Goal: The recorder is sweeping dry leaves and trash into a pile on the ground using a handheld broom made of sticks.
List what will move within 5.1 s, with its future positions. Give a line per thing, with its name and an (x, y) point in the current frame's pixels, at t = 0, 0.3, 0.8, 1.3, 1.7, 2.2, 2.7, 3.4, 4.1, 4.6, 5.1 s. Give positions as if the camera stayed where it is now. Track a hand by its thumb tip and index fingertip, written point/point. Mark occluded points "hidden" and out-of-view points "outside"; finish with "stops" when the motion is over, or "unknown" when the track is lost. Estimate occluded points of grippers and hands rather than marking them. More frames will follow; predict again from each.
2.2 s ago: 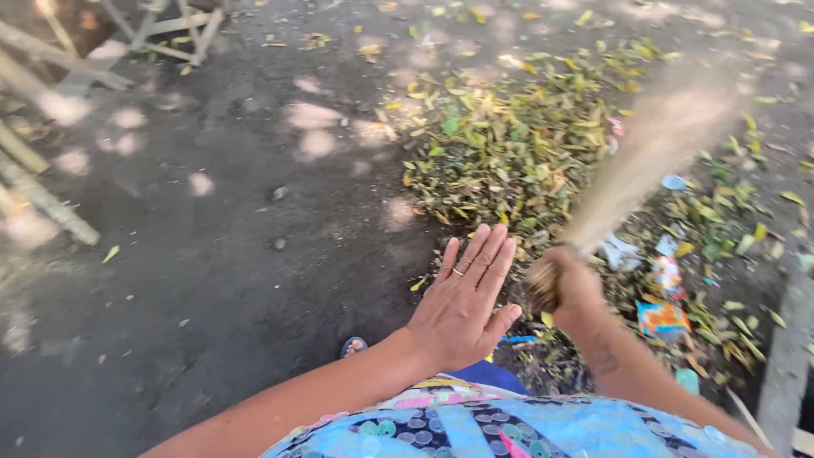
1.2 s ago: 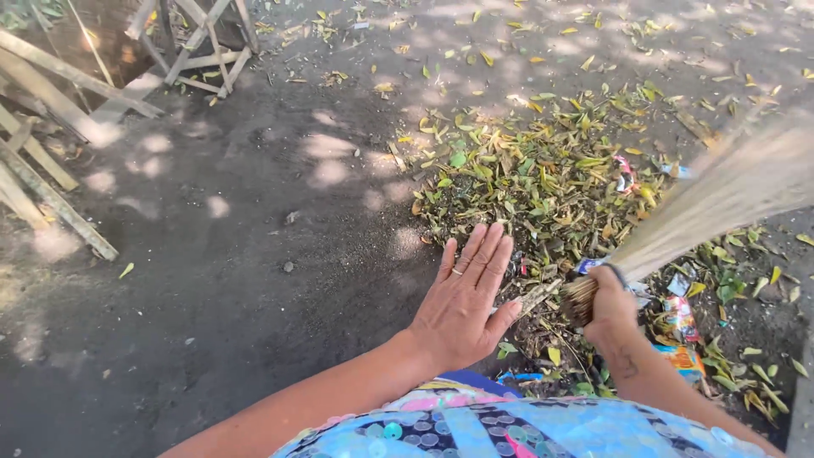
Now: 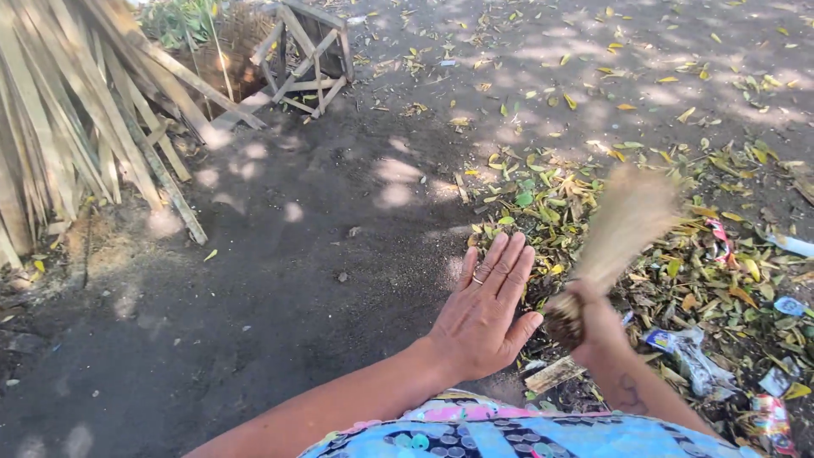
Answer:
handheld stick broom: (613, 239) (440, 285) (643, 247) (421, 274) (500, 265) (648, 176) (520, 153) (624, 151) (402, 181) (658, 135) (447, 137)
pile of dry leaves and trash: (649, 261) (634, 254) (602, 218) (529, 192) (590, 194) (621, 190) (632, 154) (603, 164) (586, 119) (614, 140) (614, 95)
left hand: (538, 319)/(527, 248) (531, 308)/(522, 238) (444, 239)/(439, 177) (414, 208)/(413, 149) (453, 182)/(448, 126) (494, 167)/(483, 113) (520, 155)/(506, 101) (470, 128)/(457, 79) (487, 117)/(478, 66) (515, 92)/(497, 47) (532, 90)/(510, 46)
right hand: (569, 283)/(568, 287) (495, 314)/(470, 320) (573, 279)/(578, 288) (429, 218)/(405, 225) (500, 240)/(491, 245) (593, 209)/(601, 220) (502, 176)/(481, 182) (563, 188)/(572, 198) (459, 176)/(456, 166) (615, 141)/(614, 155) (493, 132)/(468, 139)

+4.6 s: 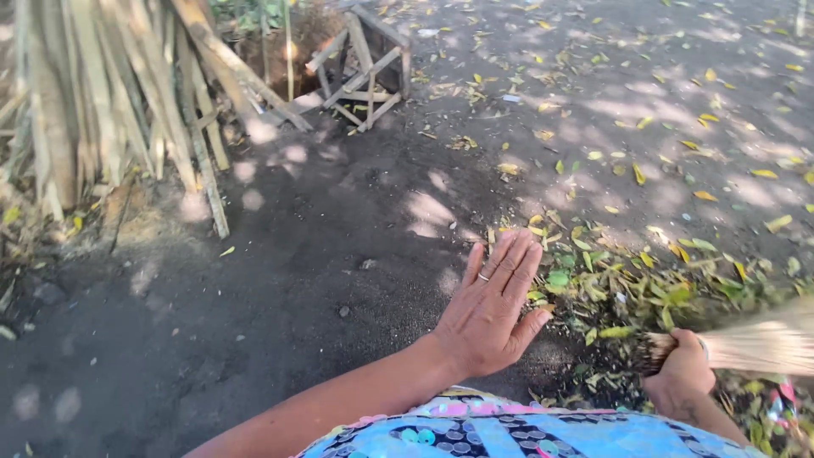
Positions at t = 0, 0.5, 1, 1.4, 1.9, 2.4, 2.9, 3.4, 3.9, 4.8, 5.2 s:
handheld stick broom: (744, 346) (456, 290) (652, 351) (711, 306) (573, 375) (809, 357) (457, 324) (697, 321) (491, 296) (433, 213) (598, 173)
pile of dry leaves and trash: (680, 324) (707, 331) (740, 349) (782, 385) (753, 373) (754, 379) (760, 376) (759, 376) (763, 349) (624, 205) (633, 201)
left hand: (545, 314)/(535, 244) (569, 319)/(553, 248) (602, 329)/(596, 257) (621, 344)/(617, 268) (608, 342)/(601, 267) (598, 344)/(591, 269) (606, 365)/(610, 288) (612, 362)/(610, 287) (607, 356)/(602, 283) (497, 185)/(502, 136) (497, 171)/(499, 124)
right hand: (681, 329)/(675, 341) (515, 301)/(483, 299) (690, 360)/(669, 364) (623, 313)/(616, 311) (572, 341)/(558, 343) (696, 349)/(701, 359) (557, 325)/(533, 314) (627, 330)/(622, 334) (549, 289)/(526, 288) (504, 208)/(492, 209) (521, 200)/(509, 204)

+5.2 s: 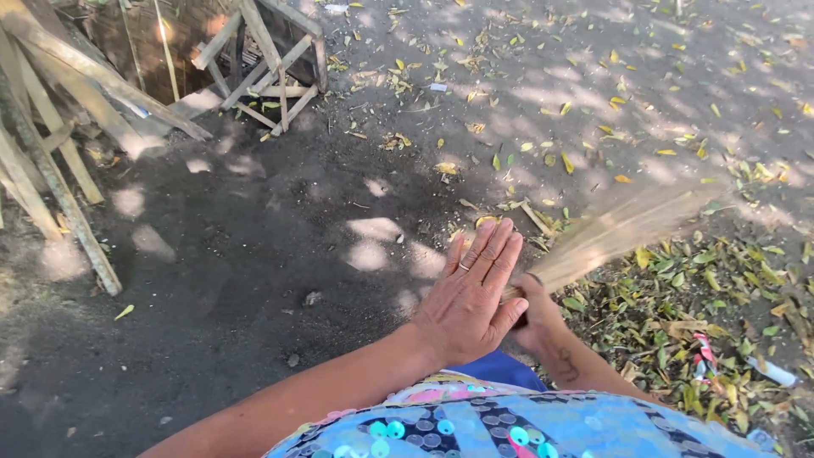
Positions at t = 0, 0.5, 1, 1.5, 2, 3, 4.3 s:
handheld stick broom: (598, 242) (420, 253) (685, 146) (485, 171) (613, 92) (535, 19) hidden
pile of dry leaves and trash: (680, 318) (689, 247) (763, 166) (758, 113) (663, 118) (608, 5) hidden
left hand: (522, 306)/(513, 237) (565, 231)/(552, 170) (637, 158)/(619, 105) (633, 139)/(616, 88) (545, 72)/(531, 26) (514, 18)/outside outside
right hand: (512, 274)/(496, 276) (529, 229)/(507, 232) (592, 163)/(586, 166) (510, 162)/(500, 170) (538, 122)/(532, 128) (497, 33)/(481, 33) outside

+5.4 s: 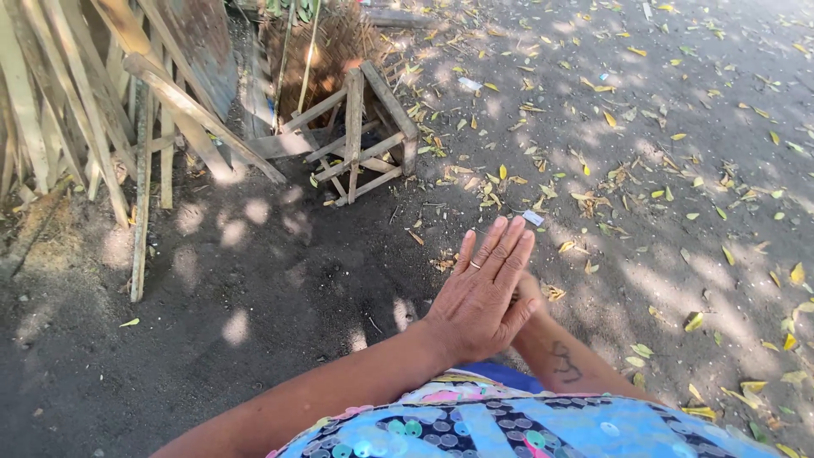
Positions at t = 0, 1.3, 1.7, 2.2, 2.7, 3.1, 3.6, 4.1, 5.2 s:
handheld stick broom: (516, 295) (460, 276) (675, 247) (510, 179) (544, 204) (611, 154) (427, 166) (632, 155) (562, 183)
left hand: (533, 301)/(526, 233) (652, 231)/(635, 174) (675, 219)/(658, 164) (623, 169)/(611, 116) (519, 123)/(507, 78) (507, 108)/(492, 64) (525, 95)/(506, 51) (550, 86)/(533, 44) (547, 87)/(530, 46)
right hand: (532, 271)/(513, 268) (601, 257)/(592, 262) (664, 237)/(650, 236) (574, 166)/(545, 166) (556, 192)/(548, 196) (549, 150)/(543, 154) (478, 151)/(459, 168) (580, 167)/(575, 172) (578, 163)/(570, 167)

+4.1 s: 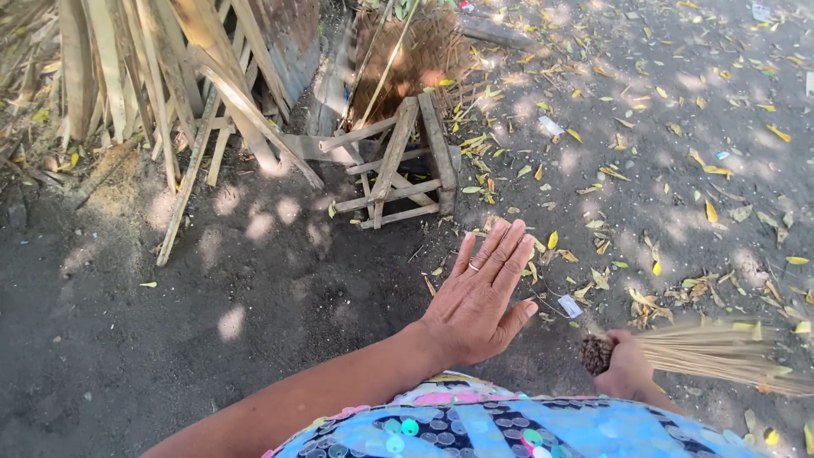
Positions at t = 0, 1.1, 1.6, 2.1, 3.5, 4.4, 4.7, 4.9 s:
handheld stick broom: (680, 351) (573, 344) (560, 298) (533, 334) (528, 280) (442, 203) (625, 246) (695, 227)
left hand: (533, 307)/(526, 238) (530, 305)/(524, 237) (547, 307)/(543, 237) (552, 299)/(546, 231) (493, 213)/(489, 153) (556, 200)/(560, 147) (612, 192)/(615, 142) (636, 182)/(639, 130)
right hand: (604, 333)/(597, 335) (602, 329)/(592, 328) (536, 284)/(517, 283) (513, 350)/(511, 326) (539, 263)/(528, 264) (533, 202)/(522, 178) (643, 243)/(632, 242) (624, 224)/(618, 230)

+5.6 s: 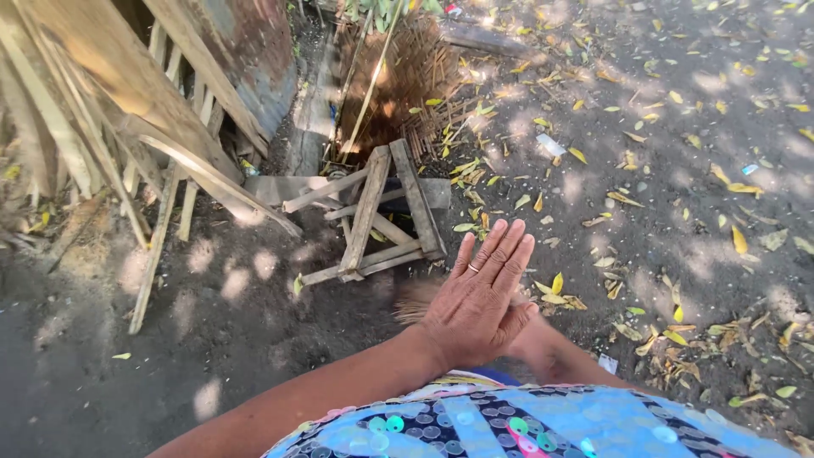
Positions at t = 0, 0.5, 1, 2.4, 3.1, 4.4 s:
handheld stick broom: (420, 305) (655, 290) (425, 271) (671, 256) (604, 217) (491, 216)
left hand: (533, 309)/(526, 237) (551, 264)/(545, 195) (576, 227)/(557, 166) (696, 205)/(683, 142) (716, 222)/(701, 159) (634, 165)/(627, 105)
right hand: (497, 265)/(479, 256) (584, 273)/(578, 278) (505, 263)/(489, 262) (717, 241)/(701, 238) (719, 212)/(698, 160) (568, 203)/(541, 215)

